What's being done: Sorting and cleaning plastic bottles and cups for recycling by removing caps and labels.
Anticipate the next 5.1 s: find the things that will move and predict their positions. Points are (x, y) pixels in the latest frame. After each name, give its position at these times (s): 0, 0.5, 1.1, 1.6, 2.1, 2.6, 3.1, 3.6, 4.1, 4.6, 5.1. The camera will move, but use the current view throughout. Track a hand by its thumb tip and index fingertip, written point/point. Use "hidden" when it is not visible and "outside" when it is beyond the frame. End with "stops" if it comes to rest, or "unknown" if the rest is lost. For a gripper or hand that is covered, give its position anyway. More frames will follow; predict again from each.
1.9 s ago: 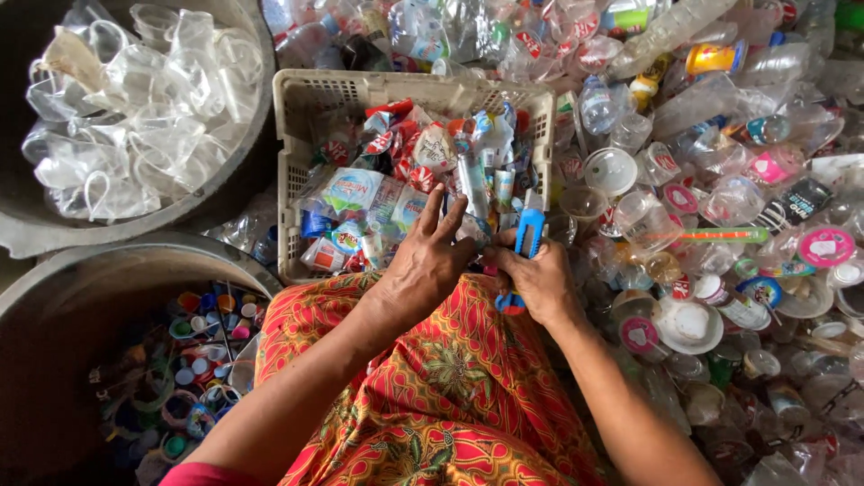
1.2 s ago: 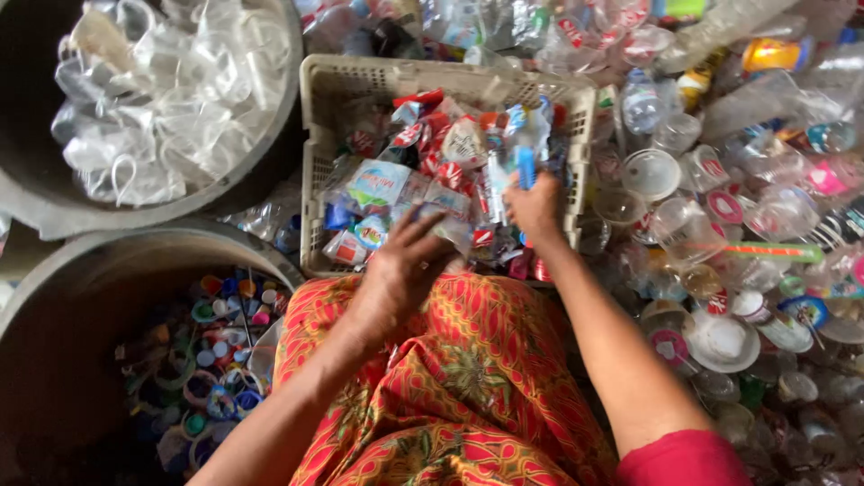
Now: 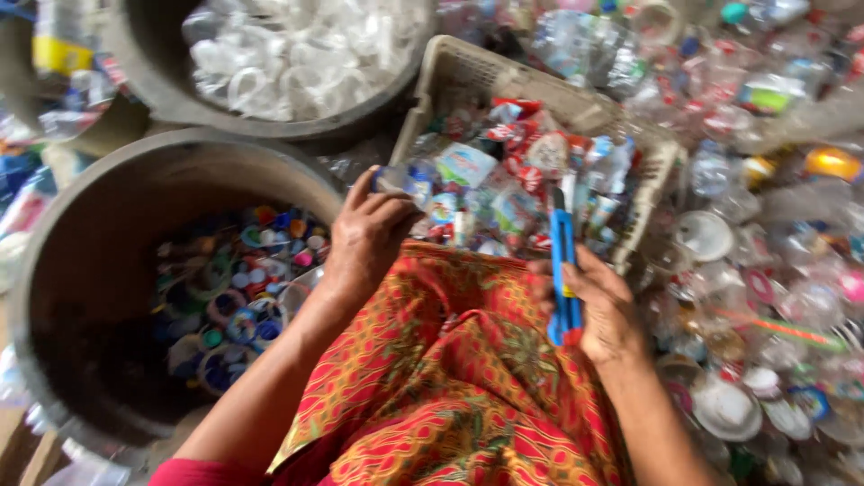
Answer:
blue utility knife: (563, 263) (508, 283) (514, 275) (518, 268) (522, 280) (419, 265) (418, 302) (428, 299) (443, 310) (458, 299) (457, 279)
clear plastic cup with blue rim: (401, 189) (424, 212) (444, 217) (445, 227) (423, 226) (360, 242) (345, 245) (348, 235) (391, 220) (413, 218) (404, 233)
blue plastic cup rim: (394, 178) (423, 205) (443, 208) (428, 206) (410, 204) (358, 230) (344, 242) (346, 231) (387, 214) (412, 209) (404, 216)
left hand: (423, 212)/(415, 211) (440, 233)/(433, 237) (448, 235)/(447, 241) (454, 249)/(457, 248) (428, 264)/(427, 256) (355, 270)/(348, 254) (342, 267)/(332, 270) (347, 257)/(345, 260) (389, 239)/(385, 243) (414, 242)/(410, 246) (405, 243)/(406, 240)
right hand: (566, 267)/(559, 248) (501, 285)/(492, 254) (498, 282)/(475, 254) (501, 251)/(484, 222) (514, 244)/(492, 219) (386, 244)/(388, 214) (392, 261)/(386, 232) (398, 265)/(390, 228) (409, 268)/(407, 222) (432, 250)/(431, 215) (434, 242)/(432, 211)

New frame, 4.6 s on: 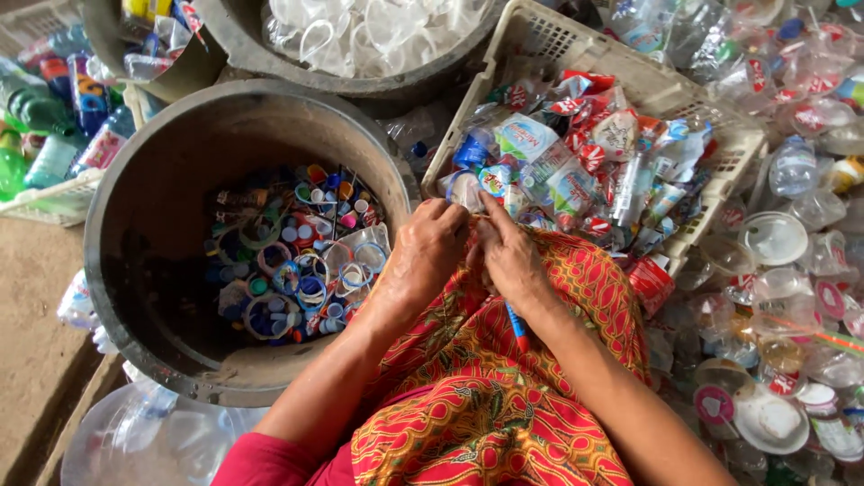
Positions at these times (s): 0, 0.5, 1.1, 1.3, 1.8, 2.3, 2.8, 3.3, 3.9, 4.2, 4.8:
blue utility knife: (502, 281) (504, 260) (498, 261) (507, 273) (501, 265) (484, 257) (474, 258) (486, 269) (513, 265) (523, 251) (489, 301)
clear plastic cup with blue rim: (464, 196) (456, 209) (456, 204) (456, 207) (455, 211) (424, 210) (434, 211) (437, 207) (458, 217) (450, 221) (425, 213)
blue plastic cup rim: (464, 186) (458, 192) (459, 194) (457, 194) (454, 195) (427, 193) (437, 199) (441, 201) (464, 212) (461, 213) (444, 218)
left hand: (463, 219)/(458, 223) (455, 219)/(456, 216) (454, 214)/(452, 216) (456, 208)/(457, 212) (455, 218)/(461, 220) (423, 224)/(412, 215) (439, 221)/(436, 215) (437, 221)/(441, 220) (457, 231)/(462, 230) (446, 243)/(456, 242) (442, 244)/(434, 231)
right hand: (482, 228)/(483, 194) (486, 220)/(485, 190) (479, 236)/(475, 197) (483, 235)/(480, 199) (480, 230)/(476, 200) (448, 237)/(440, 201) (453, 238)/(444, 201) (466, 248)/(457, 214) (486, 244)/(482, 206) (497, 235)/(482, 204) (463, 261)/(454, 226)

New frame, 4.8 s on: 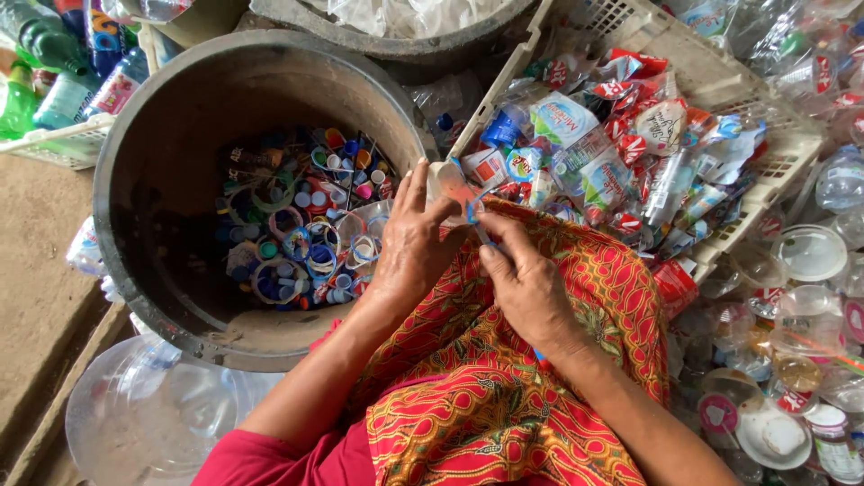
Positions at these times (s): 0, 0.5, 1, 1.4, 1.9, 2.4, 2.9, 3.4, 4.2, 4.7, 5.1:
blue utility knife: (510, 290) (480, 271) (443, 253) (443, 267) (443, 274) (411, 251) (410, 248) (421, 257) (409, 238) (411, 255) (387, 242)
clear plastic cup with blue rim: (450, 192) (403, 184) (361, 194) (354, 209) (357, 219) (356, 200) (349, 220) (346, 234) (348, 224) (339, 229) (332, 235)
blue plastic cup rim: (470, 200) (438, 184) (377, 194) (394, 187) (362, 202) (350, 197) (348, 207) (337, 207) (330, 195) (351, 172) (321, 188)
left hand: (464, 227)/(458, 212) (424, 202)/(411, 208) (387, 213)/(376, 221) (373, 223)/(363, 232) (357, 231)/(356, 238) (366, 231)/(364, 222) (365, 223)/(365, 222) (339, 229)/(339, 229) (354, 216)/(355, 220) (347, 237)/(341, 225) (329, 226)/(333, 228)
right hand: (488, 246)/(481, 209) (453, 230)/(449, 191) (419, 241)/(404, 203) (409, 230)/(393, 206) (410, 240)/(397, 220) (384, 240)/(367, 211) (388, 231)/(377, 200) (381, 224)/(370, 202) (377, 219)/(367, 187) (368, 229)/(361, 212) (357, 232)/(335, 212)

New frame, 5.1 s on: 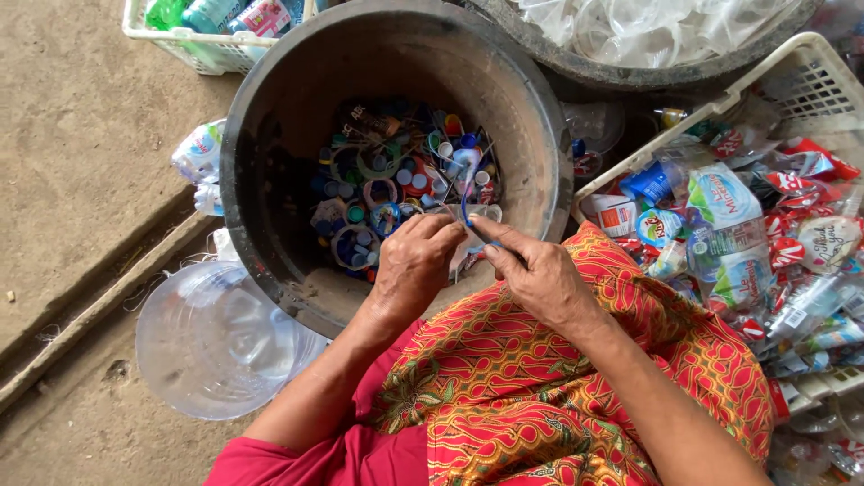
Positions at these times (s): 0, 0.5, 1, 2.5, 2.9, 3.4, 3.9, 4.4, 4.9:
blue utility knife: (520, 270) (536, 235) (637, 248) (845, 381) outside outside outside outside outside
clear plastic cup with blue rim: (462, 240) (482, 212) outside hidden hidden hidden hidden hidden hidden
clear plastic Vit cup: hidden hidden hidden hidden outside outside outside (804, 450) (716, 454)
red Vit film lid: hidden hidden hidden hidden hidden hidden outside (805, 444) (719, 448)
left hand: (463, 230)/(465, 232) (466, 206)/(471, 188) outside unknown
right hand: (492, 248)/(474, 218) (499, 218)/(503, 212) (667, 173)/(614, 199) (814, 356)/(820, 335) outside outside outside outside/(793, 431) (723, 464)/(737, 405)

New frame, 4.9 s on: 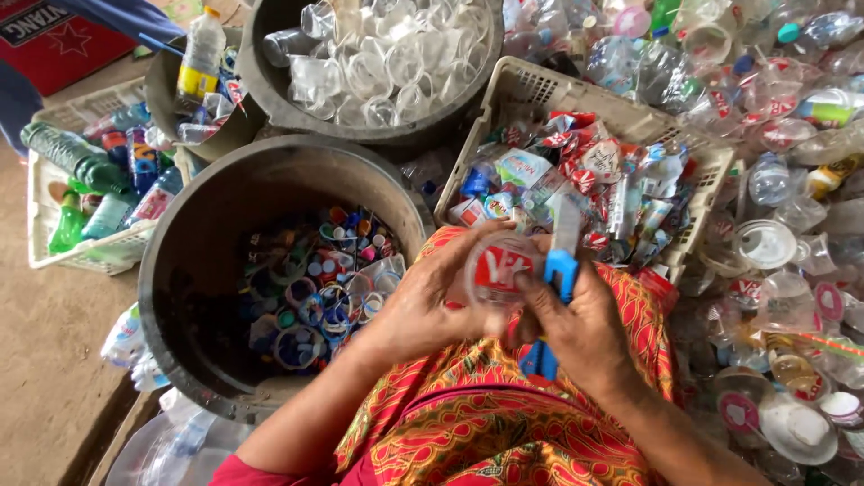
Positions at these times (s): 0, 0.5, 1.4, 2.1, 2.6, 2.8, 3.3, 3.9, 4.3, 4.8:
blue utility knife: (553, 297) (566, 313) hidden (548, 347) (566, 312) (574, 304) (524, 277) (500, 289) (549, 240) (597, 237)
clear plastic Vit cup: (502, 273) (474, 275) (475, 267) (452, 246) (491, 295) (490, 285) (469, 279) (455, 244) (497, 209) (517, 233)
red Vit film lid: (504, 269) (478, 275) (480, 270) (456, 246) (493, 292) (491, 282) (472, 273) (444, 268) (492, 234) (539, 238)
left hand: (500, 336)/(507, 229) (466, 257)/(474, 237) (476, 259)/(480, 240) (441, 225)/(450, 212) (489, 344)/(488, 234) (482, 315)/(482, 240) (487, 311)/(463, 231) (450, 267)/(447, 215) (499, 260)/(485, 175) (520, 238)/(516, 226)
right hand: (524, 283)/(522, 249) (542, 295)/(536, 240) (537, 283)/(507, 231) (501, 311)/(498, 291) (525, 286)/(522, 266) (532, 284)/(529, 253) (476, 262)/(477, 249) (452, 276)/(449, 268) (500, 242)/(507, 224) (558, 223)/(550, 227)

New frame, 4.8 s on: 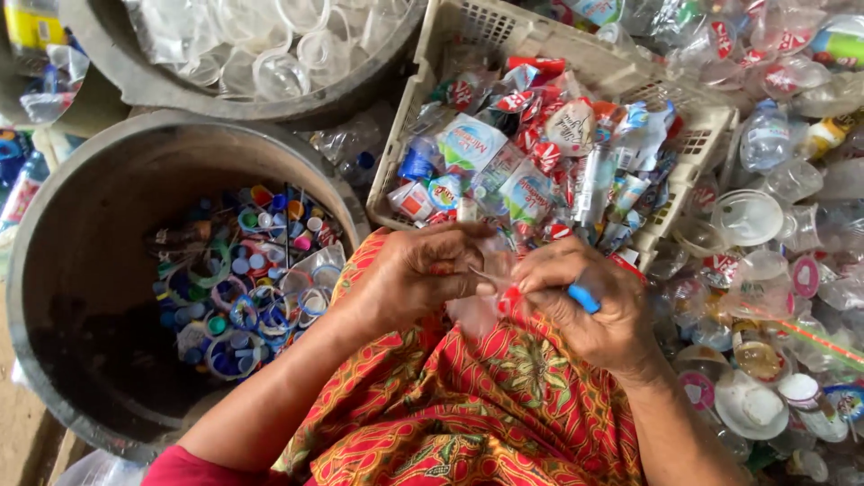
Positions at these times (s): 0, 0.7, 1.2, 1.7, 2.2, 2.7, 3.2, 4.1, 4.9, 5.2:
blue utility knife: (585, 300) (555, 283) (582, 207) (573, 235) (591, 286) (610, 266) (599, 246) (518, 222) (383, 79) (625, 230)
clear plastic Vit cup: (483, 283) (496, 232) (498, 240) (501, 243) (518, 215) (506, 232) (494, 235) (456, 204) (336, 29) hidden
red Vit film lid: (510, 297) (518, 260) (564, 164) hidden hidden hidden hidden hidden hidden hidden
left hand: (488, 289)/(483, 272) (502, 267)/(502, 255) (498, 273)/(495, 272) (498, 287)/(504, 279) (513, 252)/(507, 252) (502, 268)/(496, 270) (488, 273)/(486, 269) (436, 237)/(444, 209) (309, 103)/(291, 72) (313, 133)/(298, 93)
right hand: (535, 279)/(525, 281) (512, 276)/(517, 258) (556, 181)/(579, 149) (530, 196)/(522, 194) (563, 260)/(550, 237) (572, 224)/(557, 212) (562, 214)/(550, 212) (472, 197)/(473, 175) (361, 35)/(364, 0) (642, 174)/(633, 144)

